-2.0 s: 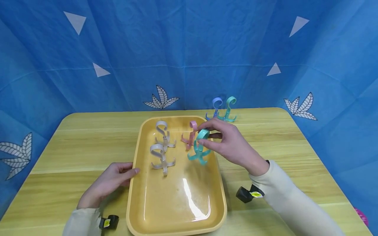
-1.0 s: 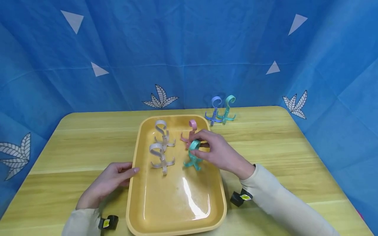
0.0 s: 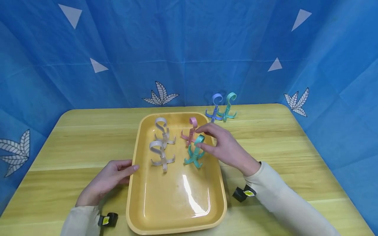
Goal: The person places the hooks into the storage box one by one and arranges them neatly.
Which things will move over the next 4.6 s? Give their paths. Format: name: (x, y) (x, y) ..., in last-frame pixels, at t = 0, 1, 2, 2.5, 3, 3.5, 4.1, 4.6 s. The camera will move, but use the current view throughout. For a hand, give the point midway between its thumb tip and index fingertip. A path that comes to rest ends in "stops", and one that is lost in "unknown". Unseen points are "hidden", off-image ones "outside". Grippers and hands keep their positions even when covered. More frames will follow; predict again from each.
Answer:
right hand: (197, 138) (213, 127) (228, 111) (234, 100) (233, 96) (231, 95) (230, 96) (235, 95)

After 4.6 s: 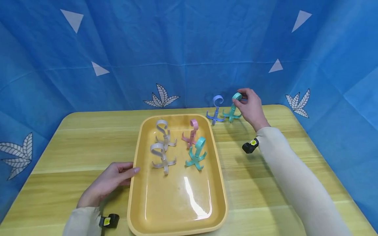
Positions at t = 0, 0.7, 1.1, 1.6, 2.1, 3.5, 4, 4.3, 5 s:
teal plastic multi-prong hook: (233, 108) (240, 113) (244, 115) (254, 120) (251, 129) (237, 150) (233, 158) (225, 164) (200, 173)
right hand: (236, 96) (242, 100) (246, 102) (256, 105) (256, 114) (240, 138) (235, 149) (227, 155) (197, 166)

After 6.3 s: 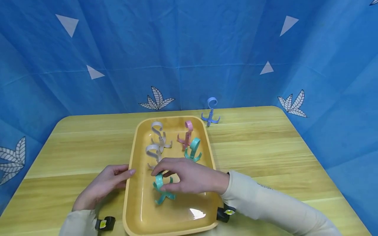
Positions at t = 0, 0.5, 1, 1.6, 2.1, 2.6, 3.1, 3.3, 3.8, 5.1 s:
right hand: (158, 181) (162, 175) (175, 163) (197, 147) (210, 127) (213, 119) (215, 111) (216, 107) (216, 103) (211, 99)

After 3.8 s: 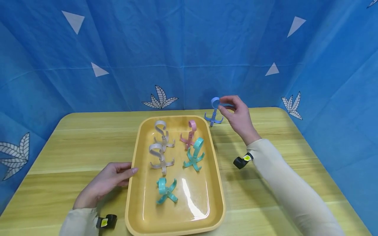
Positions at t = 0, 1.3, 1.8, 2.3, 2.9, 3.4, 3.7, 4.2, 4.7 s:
blue plastic multi-prong hook: (214, 112) (216, 112) (219, 113) (224, 117) (227, 122) (229, 127) (229, 129) (231, 134) (231, 141)
right hand: (220, 103) (214, 99) (219, 101) (223, 104) (226, 110) (229, 113) (229, 114) (234, 119) (234, 125)

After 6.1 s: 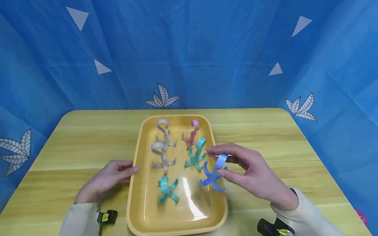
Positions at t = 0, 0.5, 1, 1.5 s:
blue plastic multi-prong hook: (215, 174) (203, 183) (200, 188) (201, 191)
right hand: (216, 161) (201, 173) (199, 182) (200, 184)

